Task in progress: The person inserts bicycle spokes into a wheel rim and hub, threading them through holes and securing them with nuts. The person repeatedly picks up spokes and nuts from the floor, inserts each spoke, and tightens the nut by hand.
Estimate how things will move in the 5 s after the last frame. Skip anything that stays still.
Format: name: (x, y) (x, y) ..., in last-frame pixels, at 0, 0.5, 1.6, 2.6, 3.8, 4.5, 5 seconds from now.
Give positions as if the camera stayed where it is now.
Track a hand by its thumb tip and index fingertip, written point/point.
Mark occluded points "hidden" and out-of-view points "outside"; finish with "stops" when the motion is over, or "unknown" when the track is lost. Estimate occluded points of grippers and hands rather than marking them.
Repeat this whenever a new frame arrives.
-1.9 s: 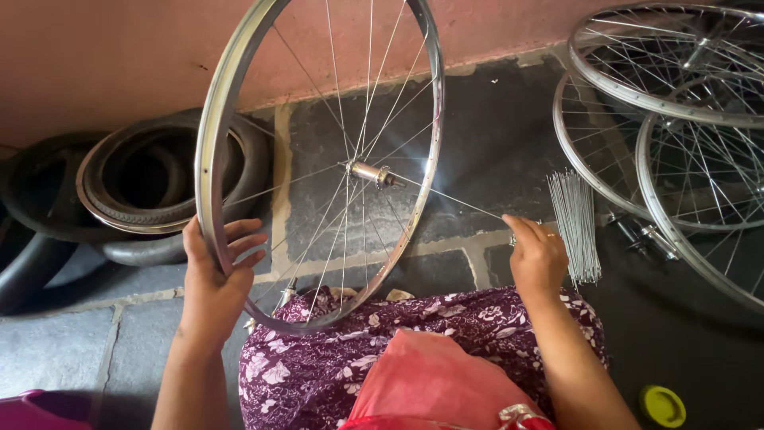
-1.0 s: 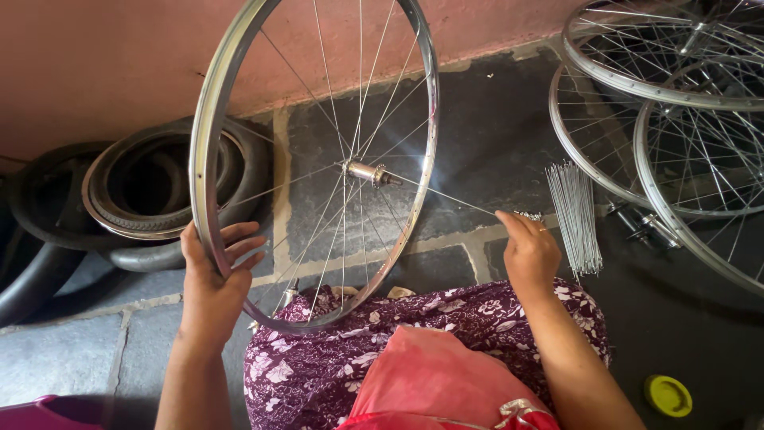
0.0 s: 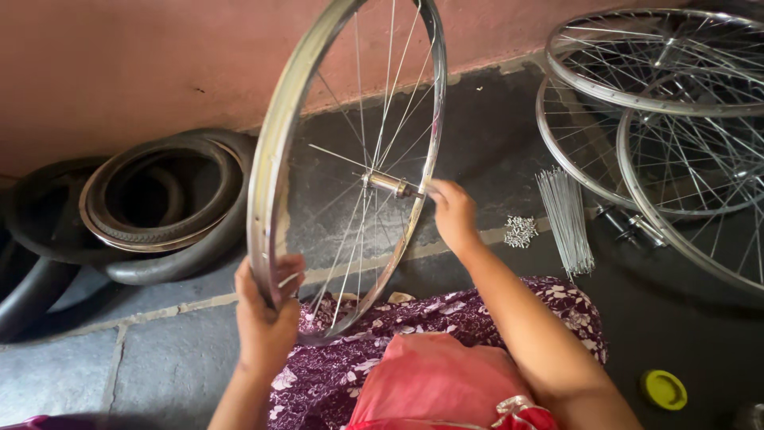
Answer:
partly laced silver bicycle wheel: (356, 167) (374, 178) (365, 180) (366, 179) (350, 173) (355, 164) (365, 167)
thin steel spoke: (370, 170) (347, 182) hidden hidden hidden hidden hidden
left hand: (288, 303)/(263, 253) (302, 244)/(298, 217) (315, 113)/(300, 125) (312, 188)/(320, 189) (294, 272)/(298, 257) (284, 234)/(301, 208) (325, 249)/(334, 234)
right hand: (435, 192)/(429, 181) (401, 196)/(415, 159) (388, 198)/(396, 185) (390, 195)/(391, 172) (525, 229)/(521, 213) (524, 254)/(535, 252) (511, 253)/(511, 251)

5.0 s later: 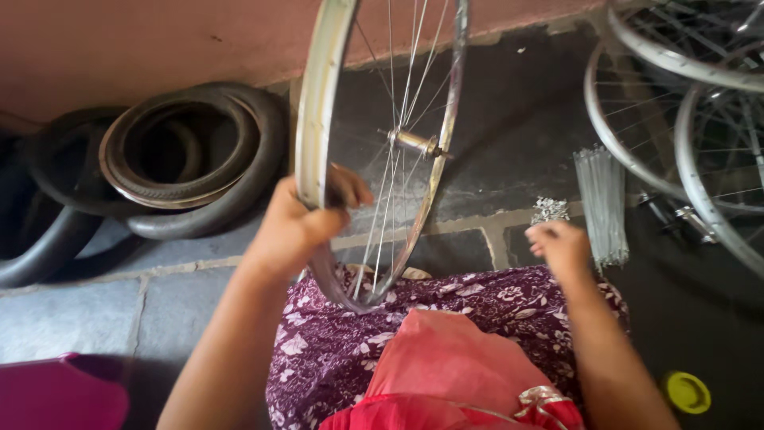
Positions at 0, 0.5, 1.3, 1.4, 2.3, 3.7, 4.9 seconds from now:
partly laced silver bicycle wheel: (387, 134) (417, 134) (409, 137) (406, 136) (415, 141) stops
small silver spoke nut: hidden hidden hidden hidden (554, 263) (480, 235) (487, 237)
left hand: (341, 220)/(350, 205) (471, 225)/(470, 214) (450, 242)/(455, 243) (447, 249)/(453, 244) (488, 229)/(499, 224) (476, 218)/(490, 212) (480, 223)/(494, 221)
right hand: (531, 230)/(532, 228) (441, 329)/(437, 321) (438, 340)/(436, 333) (439, 345)/(436, 337) (568, 272)/(566, 260) (490, 250)/(486, 238) (500, 266)/(499, 243)

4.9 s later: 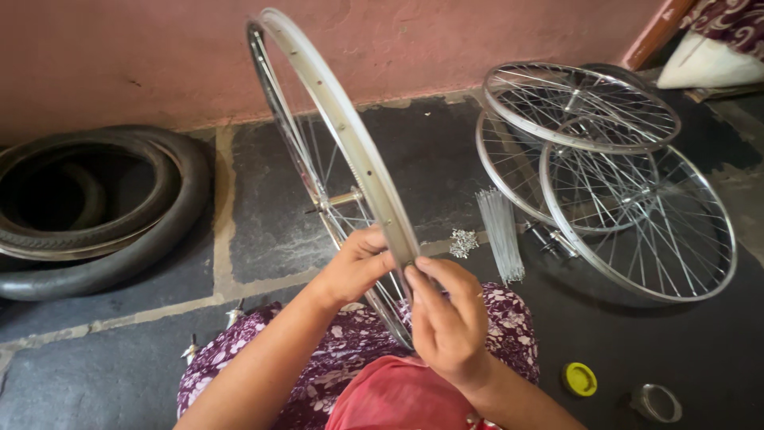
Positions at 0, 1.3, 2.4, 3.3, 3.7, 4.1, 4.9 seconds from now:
partly laced silver bicycle wheel: (337, 189) (342, 191) (341, 189) (297, 187) (274, 192) (267, 190) (284, 196)
small silver spoke nut: (408, 266) (415, 282) (412, 280) hidden hidden hidden hidden
left hand: (402, 257)/(414, 255) (404, 258)/(416, 258) (397, 251)/(417, 250) (286, 343)/(269, 306) (239, 320)/(190, 250) (225, 338)/(172, 265) (225, 343)/(171, 276)
right hand: (421, 291)/(419, 269) (408, 323)/(442, 279) (404, 322)/(432, 271) (463, 258)/(471, 247) (490, 257)/(491, 259) (483, 261)/(486, 260) (467, 235)/(476, 219)

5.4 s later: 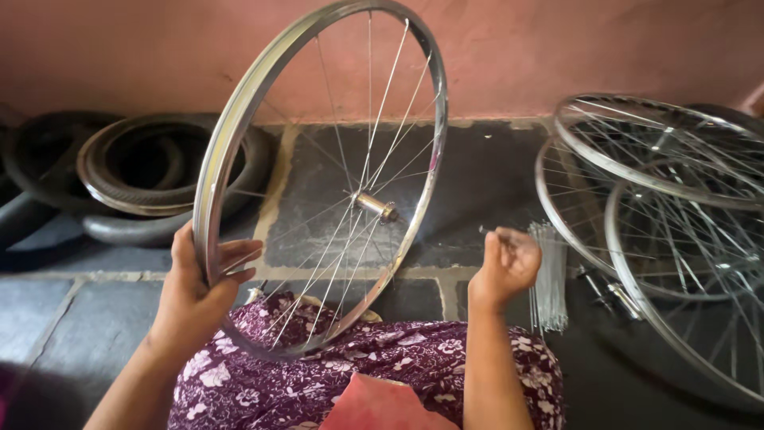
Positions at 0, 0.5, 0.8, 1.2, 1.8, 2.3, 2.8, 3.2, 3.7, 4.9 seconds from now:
partly laced silver bicycle wheel: (332, 186) (316, 182) (322, 185) (325, 186) (324, 185) (328, 187) (358, 196) (369, 194) (353, 198) (361, 191)
thin steel spoke: (497, 236) (465, 221) (451, 229) (453, 230) (452, 232) (421, 224) (382, 204) (395, 203) (318, 189) (337, 152)
left hand: (229, 280)/(211, 217) (194, 262)/(164, 184) (194, 261)/(164, 182) (194, 265)/(171, 184) (195, 267)/(170, 188) (209, 276)/(180, 201) (284, 317)/(256, 256) (331, 186)/(336, 186) (285, 167)/(287, 164) (298, 120)/(313, 115)
right hand: (494, 236)/(514, 234) (505, 254)/(497, 247) (526, 254)/(512, 252) (518, 251)/(507, 250) (516, 250)/(505, 248) (475, 245)/(464, 241) (394, 211)/(418, 194) (401, 212)/(424, 194) (395, 215)/(416, 198) (392, 211)/(398, 200)

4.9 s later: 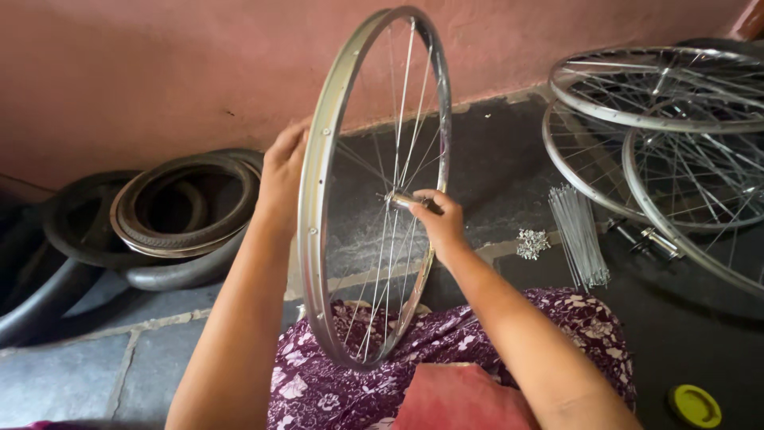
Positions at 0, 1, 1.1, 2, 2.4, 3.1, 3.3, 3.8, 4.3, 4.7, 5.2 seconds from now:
partly laced silver bicycle wheel: (380, 191) (391, 190) (392, 190) (394, 195) (396, 194) (393, 189) (388, 178) (387, 164) (382, 180) (378, 200) (373, 195)
thin steel spoke: (352, 158) (359, 211) hidden hidden hidden hidden hidden hidden hidden hidden hidden
left hand: (311, 135)/(324, 128) (340, 289)/(344, 257) (344, 292)/(348, 260) (371, 302)/(368, 257) (360, 297)/(354, 267) (317, 261)/(317, 206) (305, 221)/(309, 175) (296, 185)/(305, 144) (309, 210)/(311, 168) (396, 270)/(383, 237) (449, 260)/(429, 236)
right hand: (410, 205)/(414, 192) (368, 215)/(359, 208) (359, 215)/(348, 206) (399, 261)/(381, 247) (415, 244)/(402, 221) (525, 259)/(518, 254) (500, 248)/(507, 248) (516, 249)/(512, 244) (517, 248)/(516, 243) (443, 348)/(440, 342) (440, 348)/(436, 341)

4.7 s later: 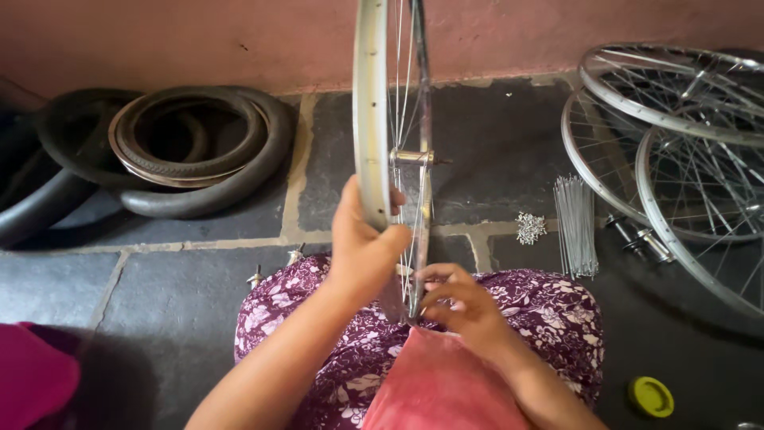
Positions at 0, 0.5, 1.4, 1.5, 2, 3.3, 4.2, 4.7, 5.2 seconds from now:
partly laced silver bicycle wheel: (392, 153) (385, 150) (376, 152) (375, 152) (381, 151) (370, 155) (386, 153) stops
small silver spoke nut: hidden hidden hidden hidden (451, 233) (445, 242) (455, 238) (461, 251) (460, 252)
left hand: (398, 228)/(390, 192) (453, 226)/(437, 199) (425, 227)/(434, 223) (426, 228)/(435, 224) (432, 229)/(439, 225) (437, 239)/(447, 238) (451, 240)/(463, 234) (448, 242)/(462, 241) (455, 253)/(471, 241)
right hand: (429, 313)/(427, 307) (426, 312)/(423, 305) (425, 326)/(422, 317) (433, 323)/(429, 314) (459, 238)/(462, 231) (452, 259)/(447, 244) (465, 258)/(461, 238) (469, 262)/(498, 223) (466, 255)/(496, 210)

